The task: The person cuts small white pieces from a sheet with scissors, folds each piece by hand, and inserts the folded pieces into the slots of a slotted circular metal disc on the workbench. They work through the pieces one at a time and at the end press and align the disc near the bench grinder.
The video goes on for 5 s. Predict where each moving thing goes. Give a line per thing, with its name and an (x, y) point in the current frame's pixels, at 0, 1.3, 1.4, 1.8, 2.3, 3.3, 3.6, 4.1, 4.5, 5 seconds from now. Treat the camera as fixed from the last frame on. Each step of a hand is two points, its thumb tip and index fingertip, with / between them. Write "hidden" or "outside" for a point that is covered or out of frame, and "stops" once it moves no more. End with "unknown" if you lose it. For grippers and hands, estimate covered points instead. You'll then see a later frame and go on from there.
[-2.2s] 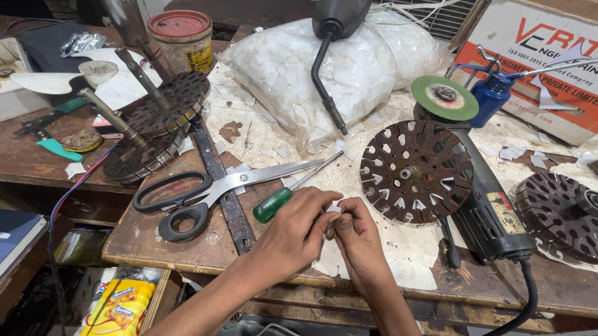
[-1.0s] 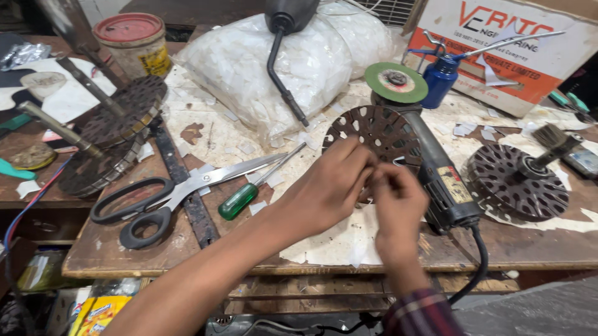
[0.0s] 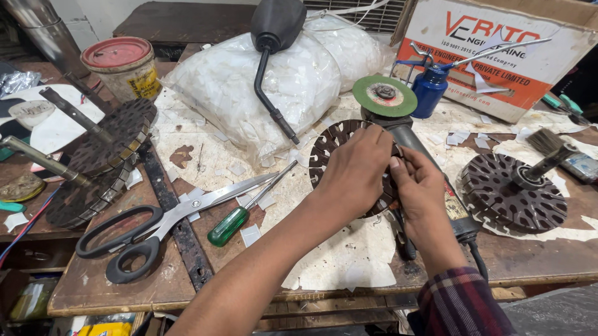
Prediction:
left hand: (377, 166)/(381, 150) (374, 167)/(385, 147) (374, 166)/(382, 146) (379, 151)/(378, 143) (374, 150)/(377, 142) (377, 160)/(381, 143) (367, 161)/(373, 145) (362, 170)/(382, 152) (355, 162)/(372, 143) (368, 153)/(385, 125)

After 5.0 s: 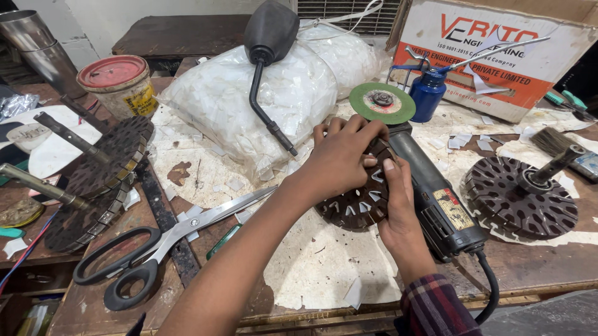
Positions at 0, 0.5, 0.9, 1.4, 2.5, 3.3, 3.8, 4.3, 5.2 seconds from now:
left hand: (368, 163)/(384, 134) (374, 171)/(388, 136) (373, 169)/(388, 140) (369, 167)/(386, 141) (370, 172)/(378, 160) (378, 172)/(378, 134) (380, 174)/(384, 136) (376, 168)/(376, 133) (380, 174)/(385, 141)
right hand: (390, 162)/(383, 153) (396, 167)/(387, 158) (392, 167)/(384, 154) (392, 168)/(386, 159) (393, 170)/(392, 159) (393, 170)/(391, 157) (396, 173)/(394, 160) (391, 166)/(388, 157) (396, 170)/(394, 168)

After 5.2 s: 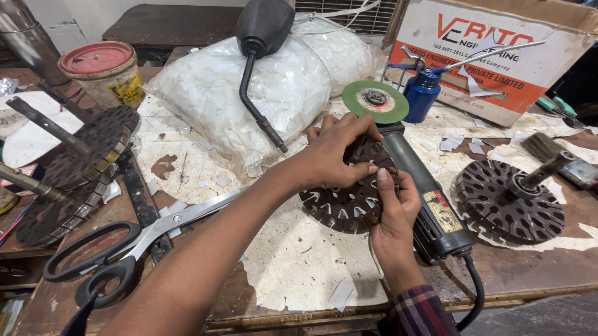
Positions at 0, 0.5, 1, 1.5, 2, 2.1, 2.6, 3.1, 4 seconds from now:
slotted circular metal disc with white inserts: (348, 184) (345, 182) (344, 179) (337, 171) (341, 176) stops
small folded white piece: hidden (370, 168) (366, 163) (353, 151) hidden hidden hidden hidden hidden
left hand: (368, 175)/(374, 141) (365, 172)/(370, 139) (365, 160)/(364, 136) (350, 151)/(352, 120) (363, 164)/(359, 129) (364, 167)/(361, 132) (367, 171)/(368, 137) (368, 168)/(366, 136) (363, 166)/(360, 134)
right hand: (385, 172)/(383, 169) (380, 172)/(376, 161) (376, 165)/(368, 156) (367, 152)/(366, 147) (385, 159)/(371, 161) (385, 161)/(374, 161) (391, 164)/(375, 165) (389, 162)/(377, 161) (397, 158)/(373, 155)

